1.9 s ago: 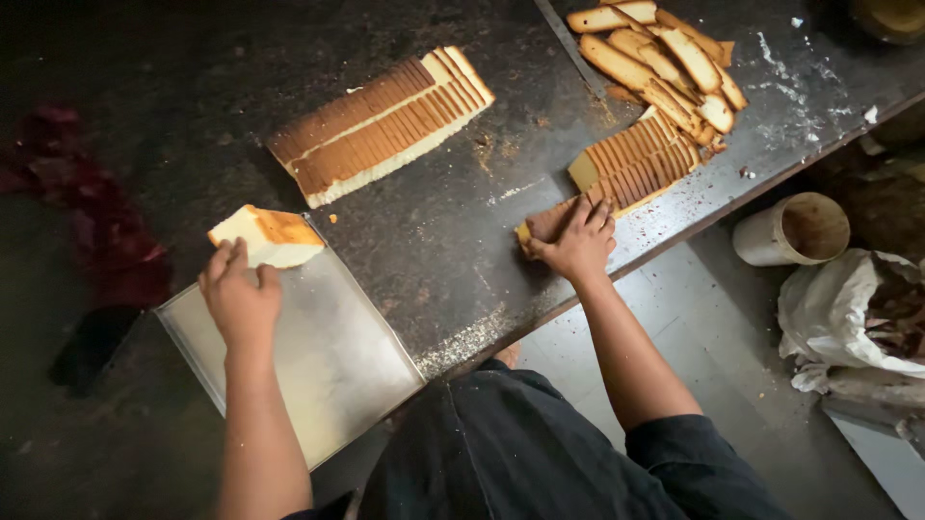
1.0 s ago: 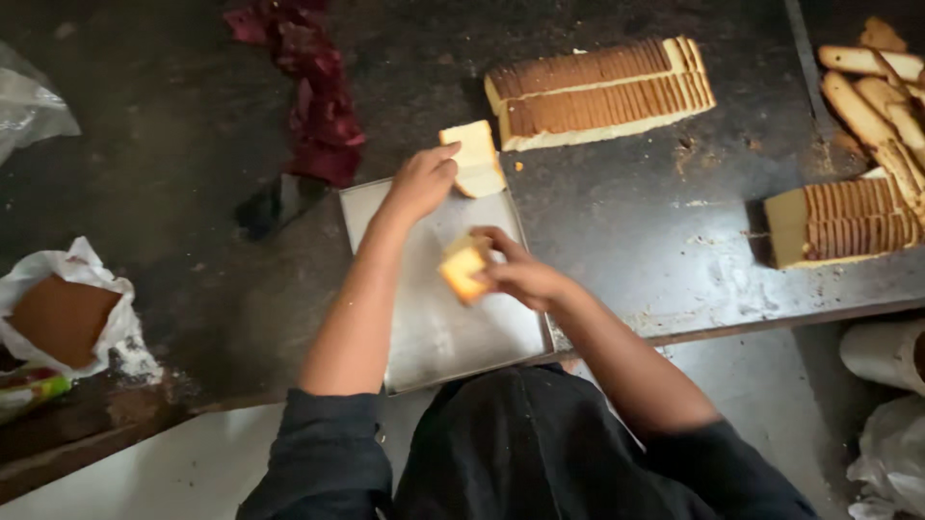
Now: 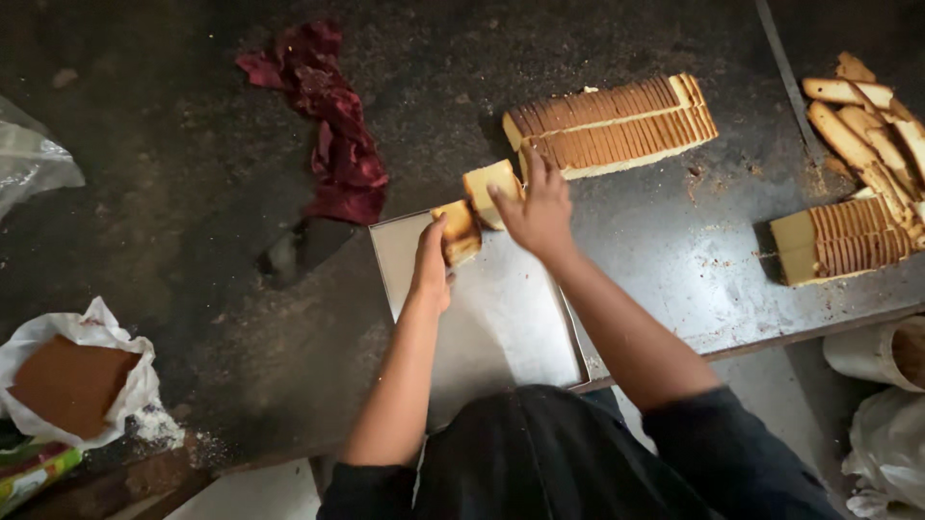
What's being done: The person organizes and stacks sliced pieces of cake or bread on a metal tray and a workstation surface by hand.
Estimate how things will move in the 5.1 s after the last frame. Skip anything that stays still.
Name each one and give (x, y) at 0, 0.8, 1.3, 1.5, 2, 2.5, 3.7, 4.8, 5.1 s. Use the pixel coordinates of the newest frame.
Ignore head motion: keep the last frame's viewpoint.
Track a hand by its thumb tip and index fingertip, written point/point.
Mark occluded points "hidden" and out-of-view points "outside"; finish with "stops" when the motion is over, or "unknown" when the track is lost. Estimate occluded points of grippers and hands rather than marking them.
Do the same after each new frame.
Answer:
tall stack of pale cake slices: (493, 192) (524, 186) (529, 192) (529, 190) (526, 185) (532, 180) stops
short stack of browned cake slices: (458, 231) (477, 204) (479, 209) (479, 204) (479, 200) (485, 213) stops
left hand: (444, 224)/(453, 226) (480, 180)/(483, 189) (489, 221)/(442, 193) (493, 225)/(478, 192) (489, 227)/(440, 182) (484, 213)/(444, 170) (495, 211)/(473, 192) (479, 197)/(462, 175) (476, 196)/(464, 175)
right hand: (499, 190)/(536, 148) (537, 169)/(535, 172) (537, 170)/(534, 173) (547, 166)/(553, 168) (529, 173)/(537, 159) (696, 245)/(740, 225) (521, 195)/(534, 173) (513, 187)/(516, 150) (487, 240)/(481, 180)

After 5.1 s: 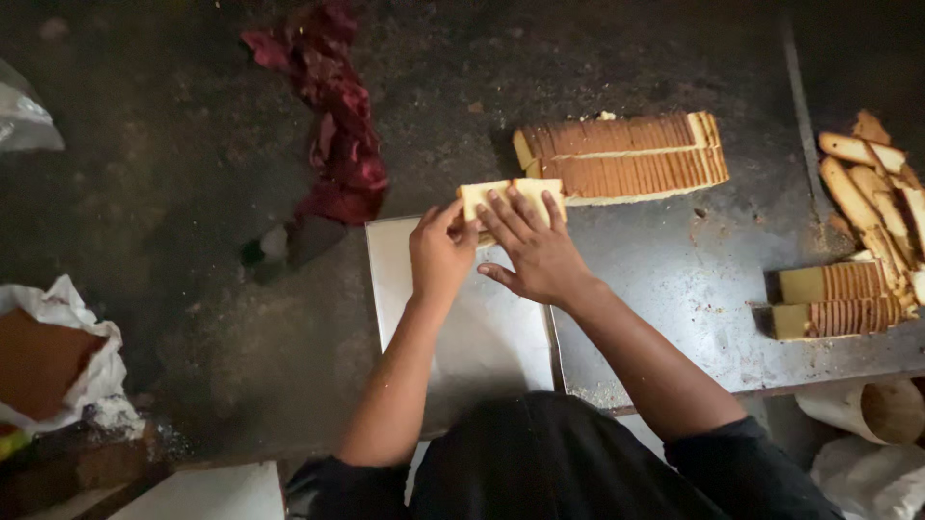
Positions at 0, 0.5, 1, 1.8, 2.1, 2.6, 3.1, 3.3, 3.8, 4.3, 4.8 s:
long bunch of dark-crusted cake slices: (834, 318) (834, 318) (834, 318) (794, 324) (713, 330) (529, 330) (403, 270) (421, 244) (406, 245) stops
left hand: (475, 219)/(465, 196) (621, 418)/(636, 359) (720, 350)/(700, 317) (786, 322)/(760, 315) (690, 322)/(659, 321) (503, 352)/(480, 330) (390, 272)/(399, 260) (409, 243)/(416, 234) (390, 246)/(407, 246) (391, 243)/(398, 236) (391, 239)/(399, 235)
right hand: (480, 267)/(482, 205) (564, 355)/(579, 287) (799, 335)/(839, 319) (840, 331)/(838, 325) (747, 340)/(764, 326) (576, 322)/(580, 307) (436, 282)/(427, 275) (446, 266)/(437, 255) (444, 265)/(436, 251) (439, 261)/(432, 252) (437, 259)/(428, 246)

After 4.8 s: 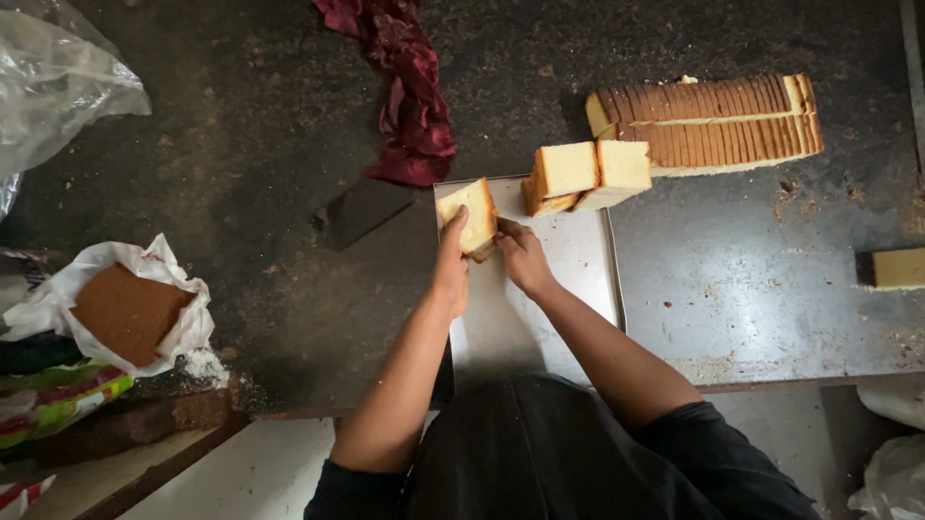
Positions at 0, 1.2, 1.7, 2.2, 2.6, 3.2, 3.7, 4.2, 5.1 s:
long bunch of dark-crusted cake slices: (468, 218) (480, 210) (509, 179) (509, 180) (504, 206) (507, 201) stops
left hand: (463, 214)/(466, 210) (446, 208)/(466, 199) (478, 161)/(501, 158) (478, 170)/(515, 167) (502, 230)/(478, 176) (513, 206)/(500, 165) (527, 212)/(511, 165) (531, 213)/(504, 152) (533, 210)/(504, 146)
right hand: (503, 235)/(493, 221) (504, 232)/(496, 217) (508, 225)/(513, 210) (510, 200)/(518, 93) (528, 213)/(509, 150) (529, 209)/(516, 152) (519, 211)/(506, 151) (529, 207)/(495, 144) (533, 208)/(491, 149)

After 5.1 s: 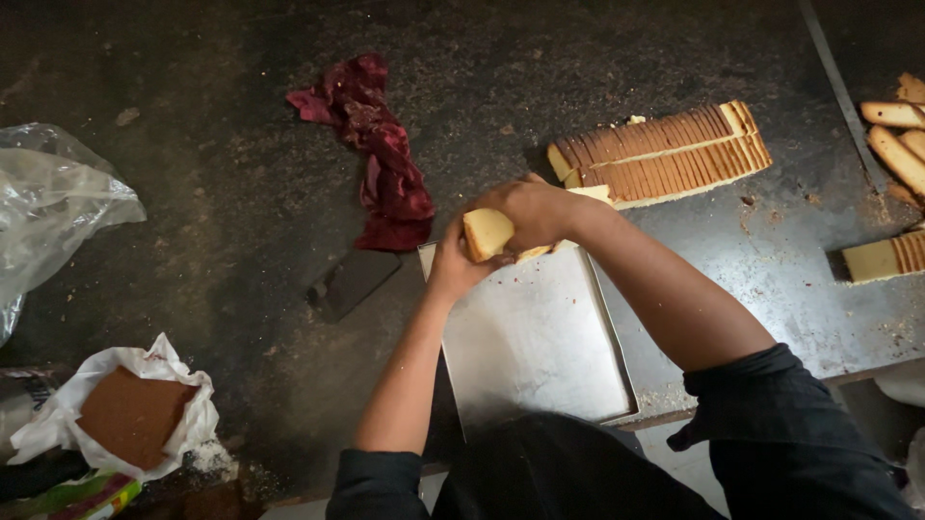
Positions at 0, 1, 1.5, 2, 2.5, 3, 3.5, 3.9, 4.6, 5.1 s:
small square cake piece: (487, 233) (709, 237) (698, 272) stops
left hand: (512, 261)/(477, 206) (478, 228)/(452, 192) (480, 236)/(472, 199) (465, 223)/(461, 201) (467, 218)/(460, 195) (499, 229)/(504, 223) (501, 204)/(510, 197) (512, 219)/(520, 210) (714, 388)/(744, 333) (843, 313)/(806, 292)
right hand: (510, 261)/(464, 214) (686, 252)/(729, 230) (539, 272)/(540, 214) (547, 250)/(532, 207) (546, 273)/(558, 257) (483, 291)/(488, 274) (515, 293)/(525, 284) (511, 277)/(517, 272) (710, 326)/(649, 301) outside

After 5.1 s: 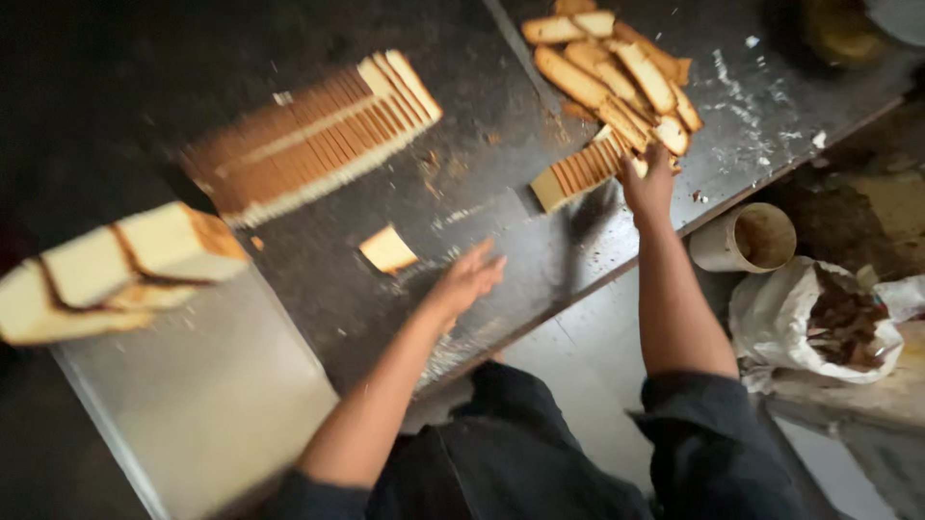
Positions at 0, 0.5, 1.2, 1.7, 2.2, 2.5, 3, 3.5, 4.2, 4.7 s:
long bunch of golden-crusted cake slices: (577, 175) (566, 192) (545, 208) (528, 203) (519, 206) (509, 207) (256, 408) (161, 428) (13, 339) outside
left hand: (500, 264)/(491, 244) (531, 206)/(512, 200) (518, 207)/(500, 203) (506, 207)/(484, 200) (500, 230)/(480, 221) (485, 220)/(482, 215) (245, 432)/(172, 453) (136, 454)/(153, 434) outside/(16, 334) outside
right hand: (622, 163)/(646, 149) (601, 166)/(600, 161) (581, 210)/(567, 179) (562, 192)/(557, 179) (564, 221)/(562, 184) (533, 203)/(531, 180) (304, 393)/(283, 358) (192, 430)/(199, 396) (75, 367)/(78, 348) (63, 396)/(98, 332)

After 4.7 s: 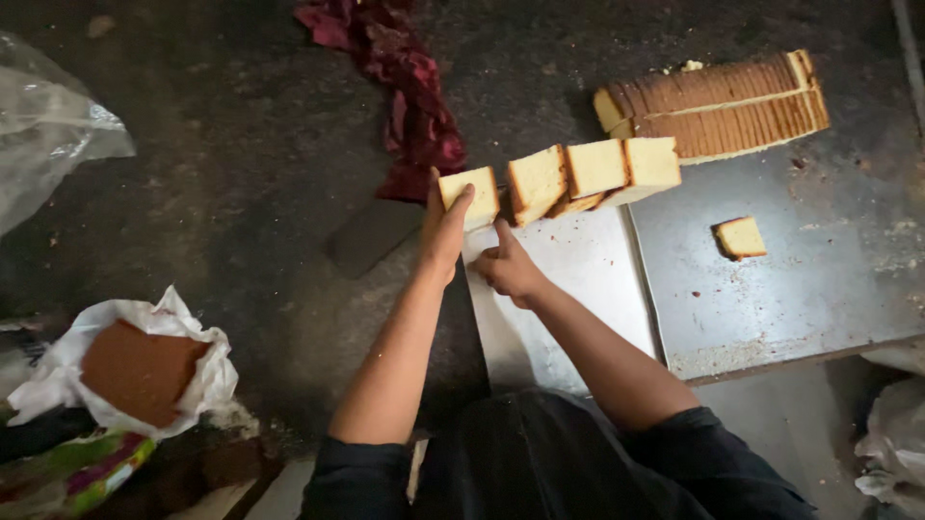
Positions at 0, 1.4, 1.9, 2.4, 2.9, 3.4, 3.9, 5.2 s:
small square cake piece: (739, 238) (739, 238) (739, 238) (726, 270) (481, 215) (476, 180) (467, 183) (467, 183)
small square cake piece: outside outside outside outside (773, 227) (596, 243) (475, 177) (499, 189)
left hand: (469, 188)/(437, 169) (627, 299)/(622, 264) (767, 243)/(736, 205) (736, 271)/(715, 249) (483, 223)/(462, 205) (470, 183)/(447, 165) (459, 217)/(424, 146) (603, 300)/(586, 261)
right hand: (475, 263)/(493, 218) (762, 276)/(775, 265) outside outside (782, 225)/(797, 213) (615, 256)/(630, 230) (492, 201)/(503, 177) (745, 136)/(767, 126)

